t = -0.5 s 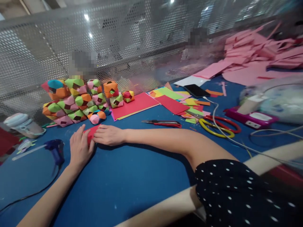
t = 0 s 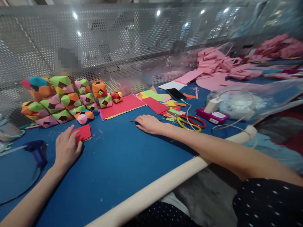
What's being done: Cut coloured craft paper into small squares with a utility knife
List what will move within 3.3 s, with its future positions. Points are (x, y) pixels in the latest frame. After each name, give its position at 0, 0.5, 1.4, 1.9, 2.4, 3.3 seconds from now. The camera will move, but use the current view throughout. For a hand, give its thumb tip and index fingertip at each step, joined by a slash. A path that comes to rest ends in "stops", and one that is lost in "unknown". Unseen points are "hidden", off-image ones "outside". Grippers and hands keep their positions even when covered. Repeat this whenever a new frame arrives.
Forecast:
red and black utility knife: (148, 124) (157, 119) (172, 124) stops
red paper strip: (155, 105) (155, 105) (149, 103) (136, 100) (122, 123) (124, 124)
bunch of green, yellow and orange paper strips: (152, 95) (152, 95) (152, 95) (152, 95) (152, 95) (150, 88)
left hand: (81, 139)/(80, 131) (83, 140)/(83, 134) (135, 152)/(138, 149) (124, 123)/(126, 122) (119, 125)/(119, 122) (120, 124)/(119, 122)
right hand: (137, 126)/(134, 123) (148, 116)/(145, 114) (153, 109)/(153, 105) (141, 104)/(143, 107) (135, 106)/(135, 105) (153, 90)/(154, 88)

